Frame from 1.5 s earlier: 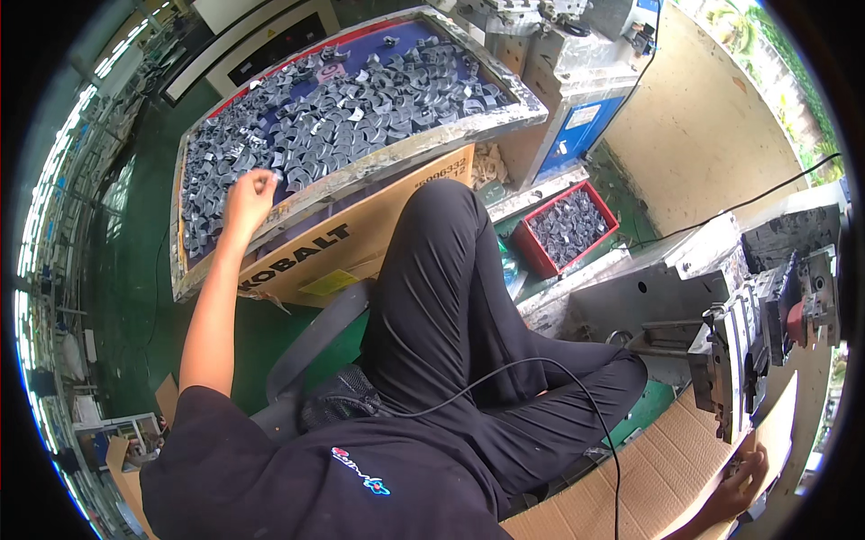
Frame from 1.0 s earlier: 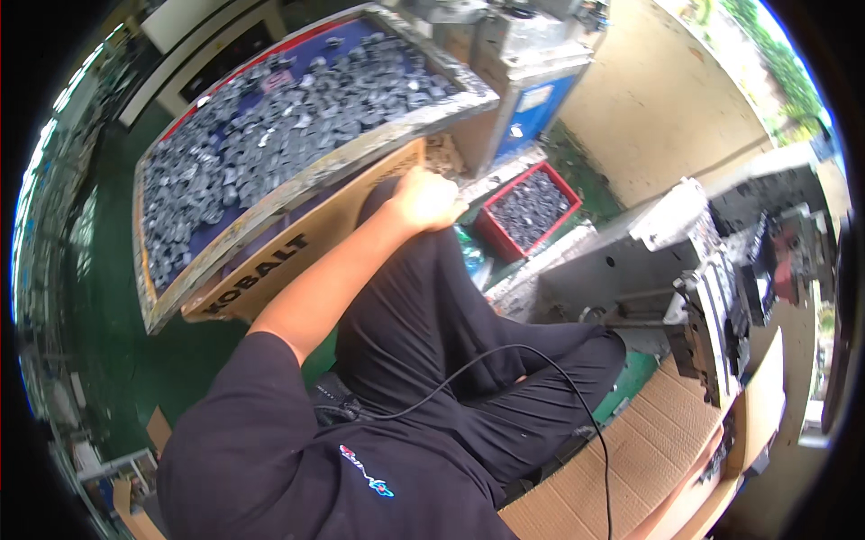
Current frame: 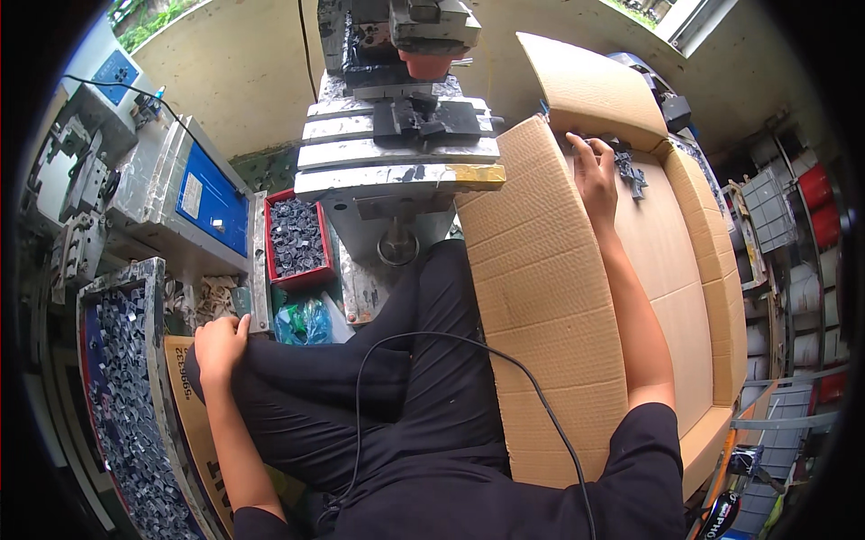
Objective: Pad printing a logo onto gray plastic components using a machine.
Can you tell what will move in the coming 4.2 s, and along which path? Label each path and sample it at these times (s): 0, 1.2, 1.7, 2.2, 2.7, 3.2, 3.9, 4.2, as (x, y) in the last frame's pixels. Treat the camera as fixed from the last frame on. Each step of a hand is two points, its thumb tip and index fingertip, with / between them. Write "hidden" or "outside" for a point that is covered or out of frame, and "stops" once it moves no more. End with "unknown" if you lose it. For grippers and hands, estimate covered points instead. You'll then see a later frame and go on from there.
gray plastic button cap: hidden (581, 153) (542, 124) (426, 105) stops
left hand: (247, 317)/(237, 332) (280, 123)/(291, 102) (393, 93)/(401, 85) (397, 98)/(407, 88) (401, 100)/(410, 90) (417, 118)/(414, 91) (416, 126)/(408, 93) (414, 125)/(408, 95)
right hand: (573, 158)/(572, 135) (575, 165)/(583, 159) (545, 144)/(546, 129) (450, 115)/(442, 103) (442, 122)/(443, 108) (434, 162)/(443, 117) (415, 204)/(447, 124) (411, 203)/(445, 123)

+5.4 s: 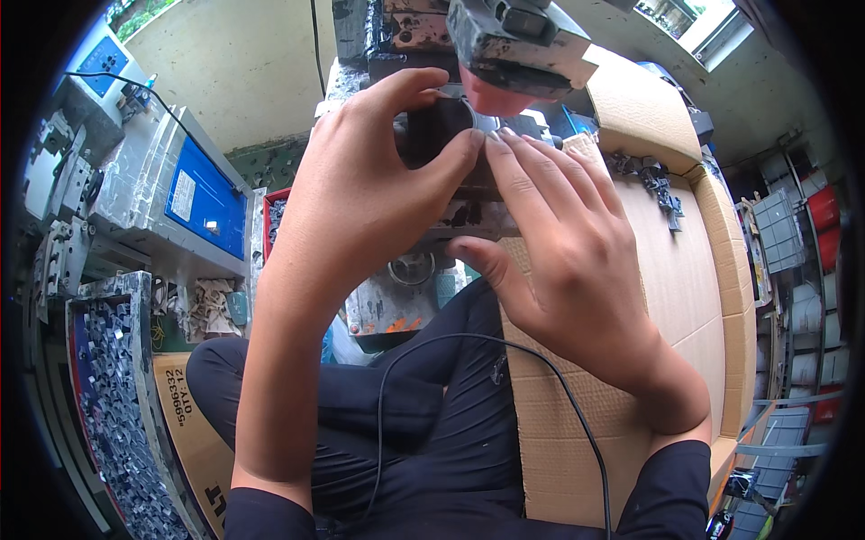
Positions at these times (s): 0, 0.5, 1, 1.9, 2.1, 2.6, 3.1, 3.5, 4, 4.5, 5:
gray plastic button cap: (482, 123) (483, 115) (472, 121) (409, 453) (412, 451) (413, 458) (415, 458) (417, 459) (418, 459) (415, 459) (412, 409)
left hand: (453, 138)/(429, 86) (458, 144)/(448, 92) (474, 156)/(457, 95) (386, 465)/(417, 411) (389, 464)/(421, 411) (389, 469)/(423, 417) (390, 471)/(422, 419) (391, 472)/(423, 421) (391, 471)/(423, 420) (383, 480)/(427, 419) (409, 455)/(387, 359)
right hand: (460, 244)/(506, 142) (472, 237)/(507, 142) (514, 195)/(524, 112) (426, 469)/(435, 422) (429, 467)/(440, 418) (431, 481)/(440, 424) (431, 488)/(444, 425) (435, 484)/(443, 427) (438, 476)/(445, 430) (440, 474)/(442, 430) (432, 414)/(417, 373)

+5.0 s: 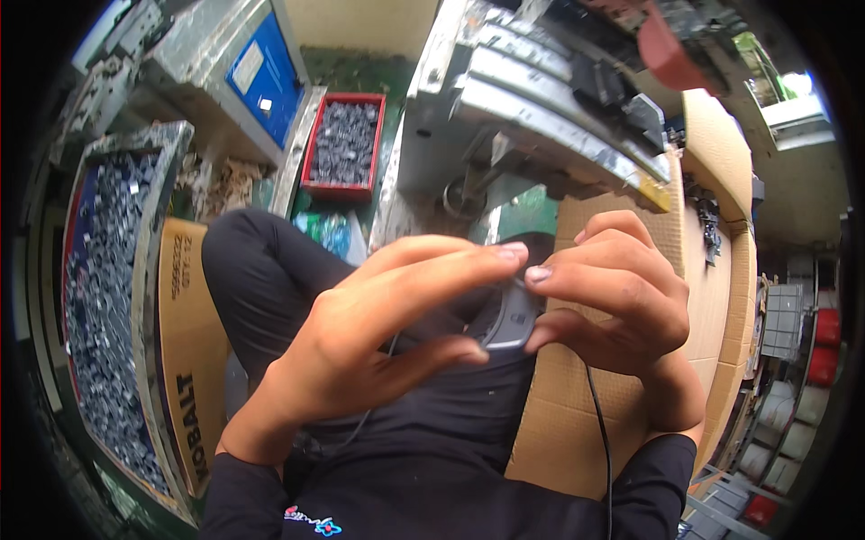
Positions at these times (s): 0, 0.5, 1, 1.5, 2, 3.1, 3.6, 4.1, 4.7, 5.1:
gray plastic button cap: (511, 319) (635, 98) (627, 87) (625, 91) (631, 92) (632, 92) (632, 93) (631, 94) (624, 87) (624, 190)
left hand: (490, 370)/(506, 258) (622, 122)/(631, 68) (612, 99)/(608, 61) (614, 103)/(606, 69) (610, 103)/(602, 63) (603, 100)/(597, 59) (608, 100)/(605, 52) (604, 99)/(596, 50) (604, 103)/(607, 61) (580, 192)/(641, 137)
right hand: (517, 332)/(536, 280) (637, 128)/(650, 87) (632, 109)/(631, 80) (632, 120)/(632, 85) (628, 166)/(639, 115) (635, 168)/(641, 119) (636, 169)/(643, 117) (634, 172)/(642, 117) (630, 166)/(645, 112) (605, 214)/(654, 141)

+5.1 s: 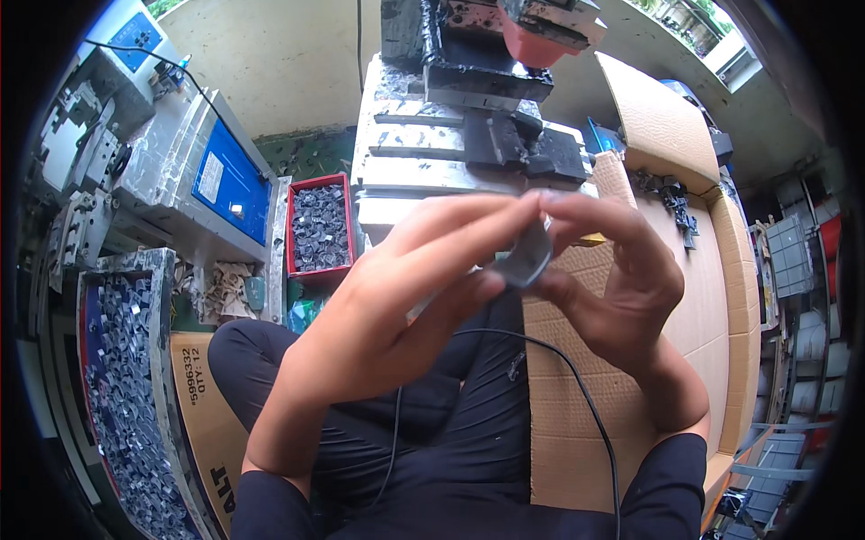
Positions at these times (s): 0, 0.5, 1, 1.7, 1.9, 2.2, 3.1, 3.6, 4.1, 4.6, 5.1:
gray plastic button cap: (526, 255) (490, 323) (493, 351) (497, 353) (498, 354) (500, 354) (502, 355) (491, 341) (287, 341) (110, 410) (127, 459)
left hand: (482, 272)/(530, 195) (455, 324)/(499, 289) (457, 345)/(507, 325) (464, 348)/(514, 330) (464, 349)/(517, 323) (465, 349)/(520, 322) (464, 352)/(520, 327) (453, 384)/(490, 295) (275, 370)/(285, 316) (110, 419)/(105, 408) (127, 458)/(125, 460)
right hand: (522, 276)/(544, 194) (490, 340)/(514, 286) (494, 370)/(512, 324) (492, 379)/(511, 325) (493, 383)/(514, 326) (494, 386)/(517, 327) (495, 405)/(521, 331) (497, 380)/(496, 310) (543, 227)/(518, 182) (550, 191)/(532, 167) (567, 191)/(545, 165)

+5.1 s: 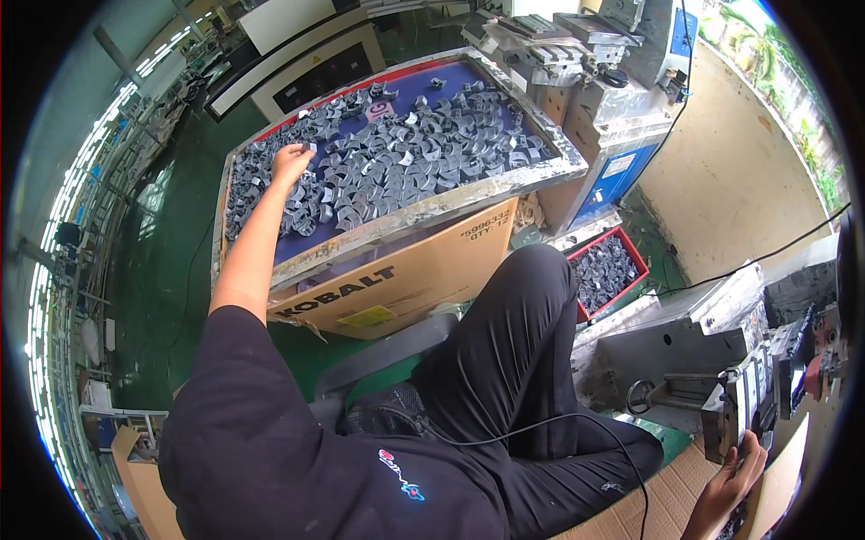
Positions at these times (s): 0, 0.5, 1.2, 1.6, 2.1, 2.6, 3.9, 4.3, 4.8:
left hand: (311, 147)/(304, 144) (321, 153)/(313, 156) (319, 151)/(308, 157) (314, 151)/(307, 157) (314, 149)/(310, 154) (310, 147)/(305, 152) (765, 412)/(777, 387) (749, 428)/(778, 384) (750, 432)/(774, 386)
right hand: (739, 455)/(750, 434) (737, 442)/(747, 429) (742, 449)/(752, 430) (741, 449)/(751, 429) (740, 450)/(750, 431) (737, 452)/(748, 432) (734, 493)/(737, 496) (741, 497)/(743, 497) (743, 494)/(747, 492)

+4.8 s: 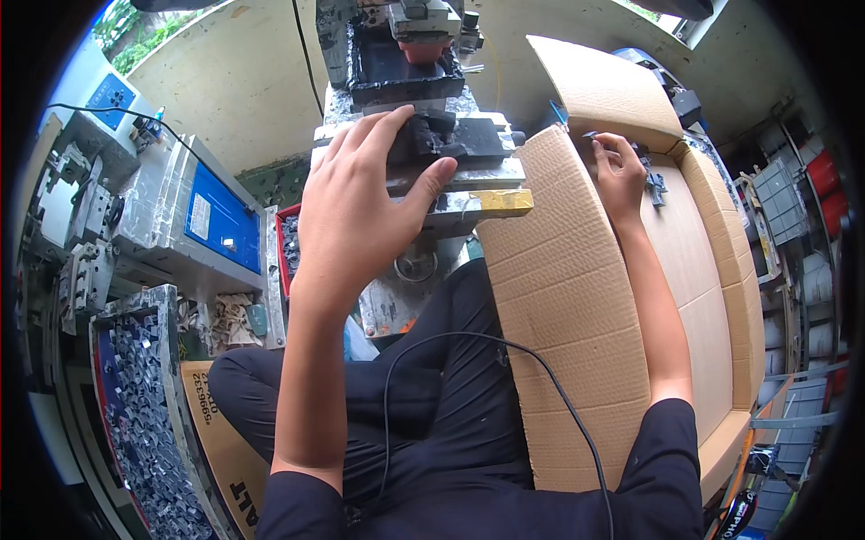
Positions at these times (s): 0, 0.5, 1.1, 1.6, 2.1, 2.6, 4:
gray plastic button cap: (592, 135) (586, 130) (575, 132) (575, 132) (578, 133) (577, 132) (440, 125)
right hand: (596, 141)/(597, 134) (593, 144)/(594, 126) (587, 148)/(585, 132) (589, 146)/(585, 131) (593, 145)/(587, 130) (591, 146)/(585, 130) (466, 138)/(457, 118)

